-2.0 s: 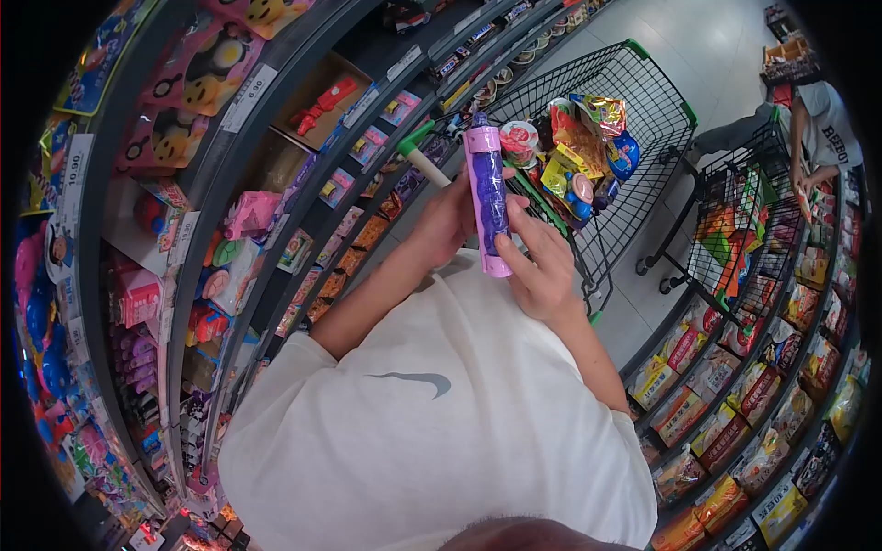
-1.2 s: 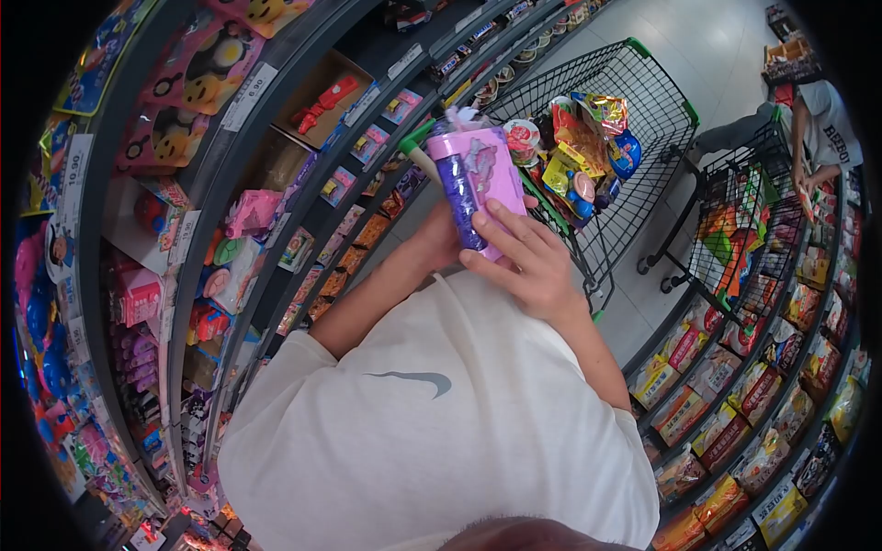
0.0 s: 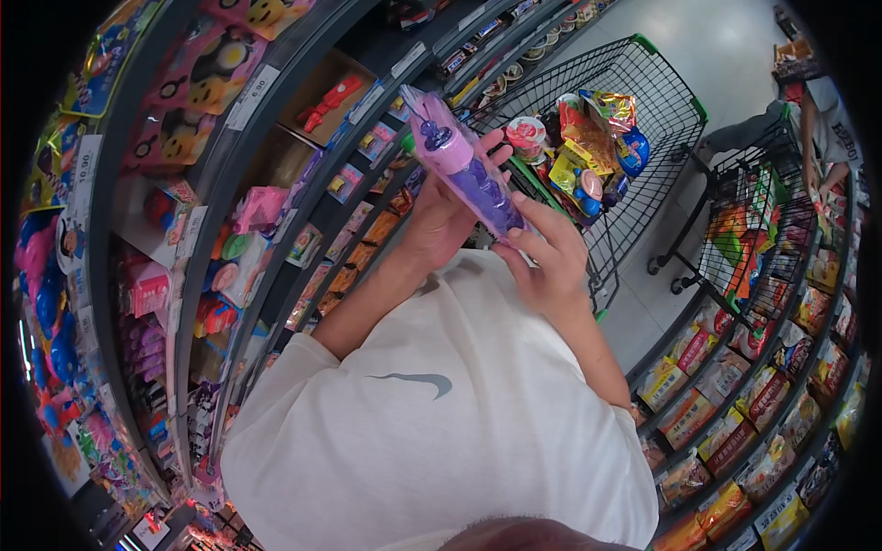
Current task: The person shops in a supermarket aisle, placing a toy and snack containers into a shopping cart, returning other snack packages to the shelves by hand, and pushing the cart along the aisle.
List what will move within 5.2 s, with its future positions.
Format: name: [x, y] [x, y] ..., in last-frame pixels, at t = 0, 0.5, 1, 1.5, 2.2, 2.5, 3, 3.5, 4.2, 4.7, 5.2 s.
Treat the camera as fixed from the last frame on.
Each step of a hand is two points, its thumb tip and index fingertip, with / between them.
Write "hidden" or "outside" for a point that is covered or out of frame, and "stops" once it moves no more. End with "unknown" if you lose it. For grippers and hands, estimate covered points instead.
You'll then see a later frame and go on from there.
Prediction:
pink and purple toy case: [469, 171] [467, 209] [457, 269] [455, 278] [415, 180] [378, 160] [365, 153] [435, 131] [583, 181] [552, 187] [614, 163]
left hand: [461, 186]/[476, 129] [471, 229]/[473, 166] [371, 252]/[417, 195] [380, 225]/[419, 179] [347, 163]/[404, 127] [318, 128]/[369, 87] [327, 106]/[379, 80] [415, 147]/[428, 117] [482, 187]/[496, 169] [486, 182]/[496, 167] [500, 165]/[497, 153]
right hand: [498, 247]/[508, 227] [532, 241]/[536, 217] [531, 293]/[520, 292] [531, 302]/[525, 301] [467, 222]/[457, 191] [430, 197]/[411, 180] [398, 189]/[383, 190] [451, 171]/[473, 149] [583, 205]/[595, 187] [561, 198]/[564, 190] [583, 235]/[594, 222]

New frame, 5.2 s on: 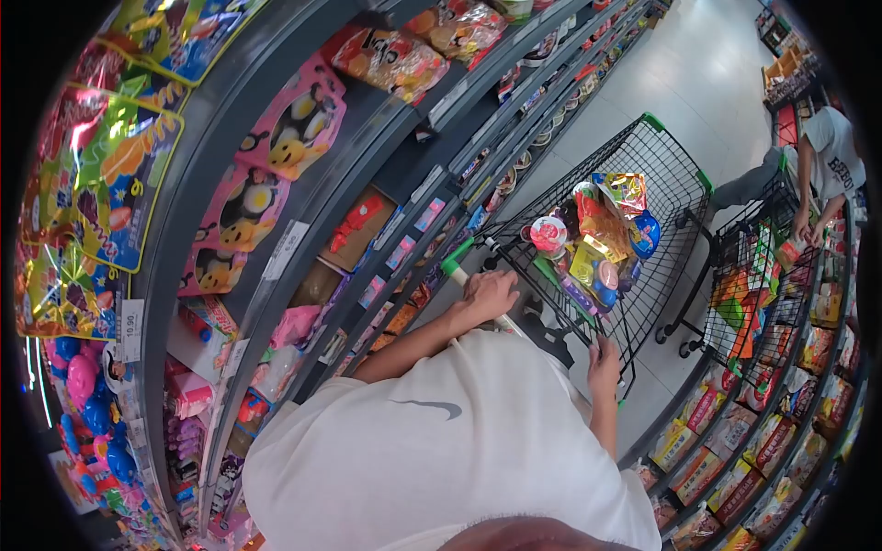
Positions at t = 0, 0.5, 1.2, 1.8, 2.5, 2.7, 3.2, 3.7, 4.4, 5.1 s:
pink and purple toy case: [579, 295] [579, 295] [579, 295] [579, 295] [579, 295] [579, 295] [579, 295] [579, 295] [669, 123] [668, 128]
black and green shopping cart: [597, 238] [614, 221] [631, 194] [642, 172] [655, 139] [655, 132] [661, 116] [667, 102] [676, 86] [675, 77]
pink-lidded jelly cup: [549, 234] [549, 234] [549, 234] [549, 234] [549, 234] [549, 234] [549, 234] [549, 234] [549, 234] [620, 116]
left hand: [515, 294]/[512, 281] [547, 266]/[540, 255] [586, 213]/[579, 206] [601, 169]/[595, 167] [623, 131]/[619, 131] [628, 121]/[625, 121] [634, 107]/[633, 107] [642, 90]/[639, 92] [648, 79]/[647, 73] [640, 68]/[642, 69]
right hand: [589, 350]/[600, 336] [613, 338]/[620, 329] [645, 287]/[650, 280] [660, 249]/[662, 243] [681, 203]/[682, 198] [685, 189]/[686, 184] [690, 171]/[691, 166] [695, 152]/[696, 148] [686, 92]/[689, 94] [625, 98]/[638, 89]

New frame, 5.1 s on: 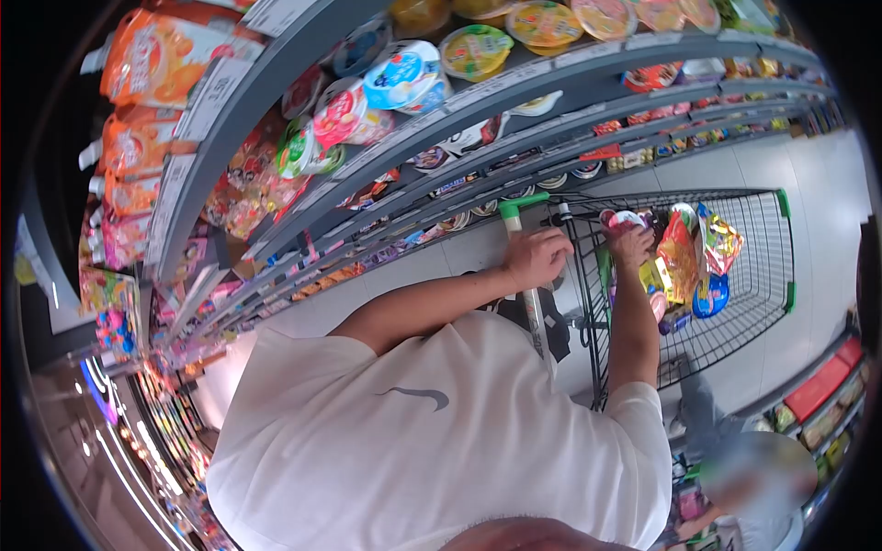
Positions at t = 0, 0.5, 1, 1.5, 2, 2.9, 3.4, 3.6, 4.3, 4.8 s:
black and green shopping cart: [670, 275] [668, 275] [659, 291] [659, 291] [659, 291] [668, 289] [678, 291] [678, 292] [682, 281] [685, 276]
pink-lidded jelly cup: [626, 226] [632, 240] [599, 271] [524, 247] [294, 134] [330, 110] stops
left hand: [562, 250]/[565, 253] [559, 263]/[566, 258] [567, 298]/[586, 236] [521, 284]/[499, 218] [330, 148]/[262, 133] [338, 118]/[268, 110] [522, 265]/[533, 238] [550, 291]/[568, 265] [554, 295]/[557, 283] [554, 288]/[557, 282]
right hand: [604, 231]/[641, 229] [614, 240]/[644, 239] [570, 290]/[608, 261] [504, 294]/[554, 248] [524, 298]/[558, 265] [535, 307]/[554, 284] [553, 296]/[564, 277] [561, 300]/[569, 285] [613, 296]/[629, 289] [624, 262]/[634, 264]

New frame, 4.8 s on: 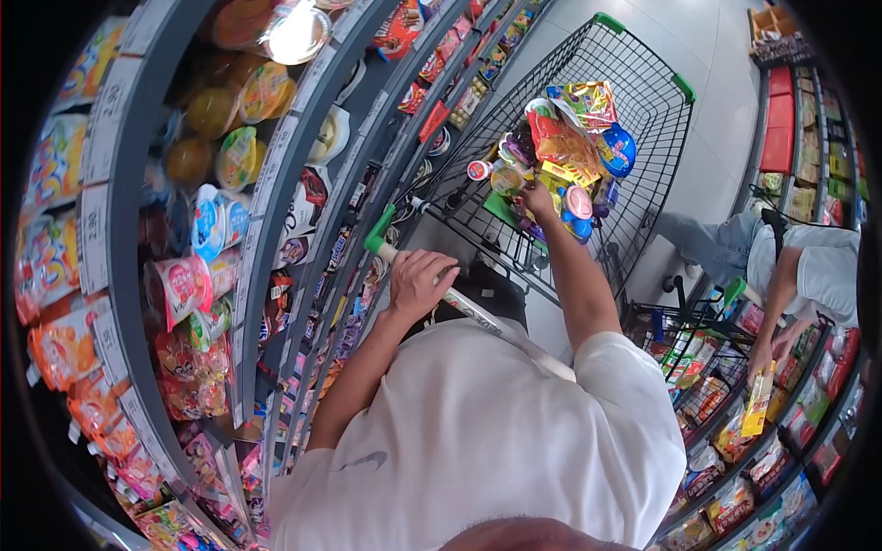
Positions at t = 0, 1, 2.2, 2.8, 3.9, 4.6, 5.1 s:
black and green shopping cart: [566, 158] [566, 149] [567, 169] [567, 169] [555, 179] stops
yellow fruit jelly cup: [506, 180] [505, 178] [466, 251] [452, 254] [448, 261] [428, 256] [430, 249]
left hand: [454, 270]/[452, 264] [452, 266]/[453, 261] [457, 235]/[470, 223] [414, 223]/[462, 218] [407, 226]/[462, 222] [409, 231]/[448, 232] [391, 222]/[444, 230]
right hand: [516, 191]/[527, 184] [505, 181]/[514, 184] [480, 231]/[470, 215] [458, 281]/[482, 239] [490, 276]/[497, 255] [499, 273]/[500, 261] [500, 274]/[500, 261]

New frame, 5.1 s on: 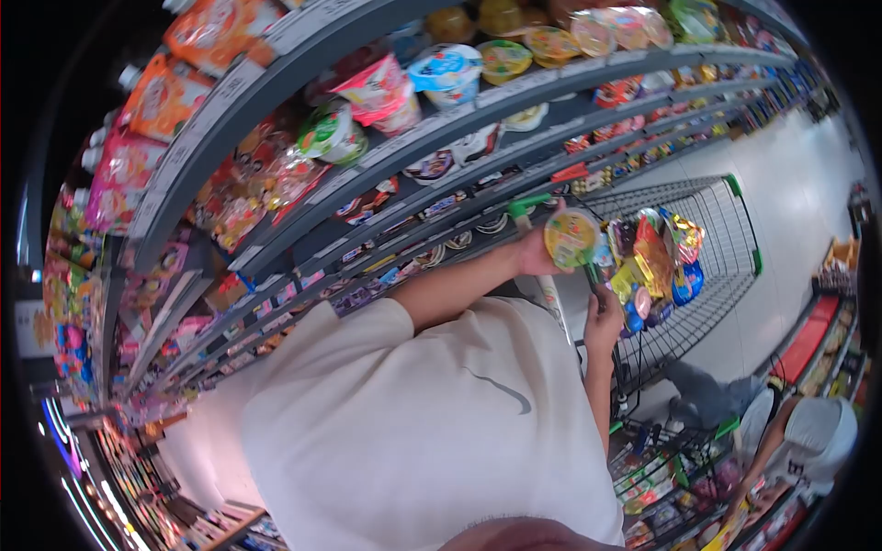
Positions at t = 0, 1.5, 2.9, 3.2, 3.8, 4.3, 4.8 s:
yellow fruit jelly cup: [571, 237] [509, 51] [502, 51] stops
left hand: [553, 199]/[589, 231] [508, 62]/[522, 24] [594, 273]/[597, 256] [588, 280]/[595, 266] [577, 288]/[595, 270] stops

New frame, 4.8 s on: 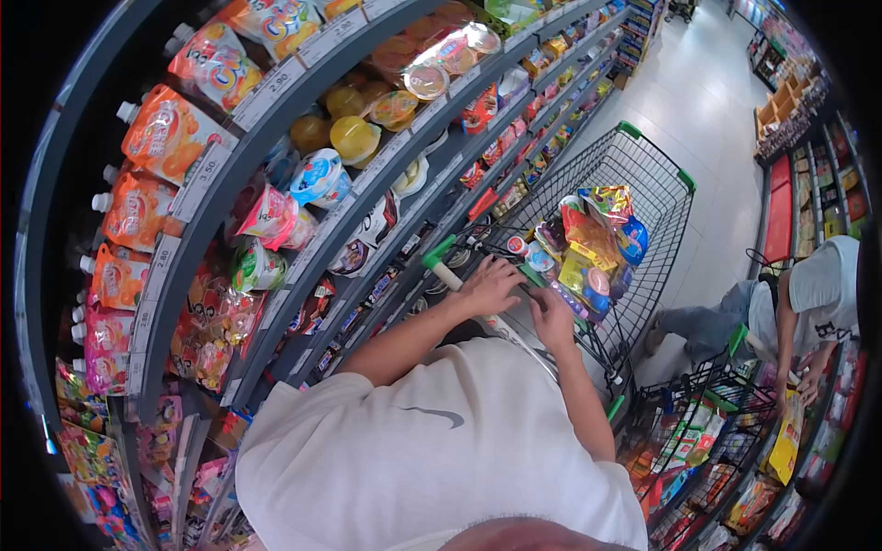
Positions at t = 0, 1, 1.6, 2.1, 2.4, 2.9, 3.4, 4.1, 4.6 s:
left hand: [517, 303]/[523, 281] [517, 300]/[521, 281] [519, 298]/[523, 280] [519, 295]/[522, 278] [520, 288]/[521, 277] [516, 284]/[516, 274] [512, 287]/[511, 273] [513, 281]/[514, 273] [527, 286]/[521, 271]
right hand: [535, 303]/[536, 293] [533, 304]/[535, 294] [533, 303]/[535, 294] [533, 303]/[535, 293] [532, 305]/[536, 294] [554, 331]/[564, 314] [560, 335]/[571, 324] [565, 331]/[577, 328] [568, 327]/[579, 324]

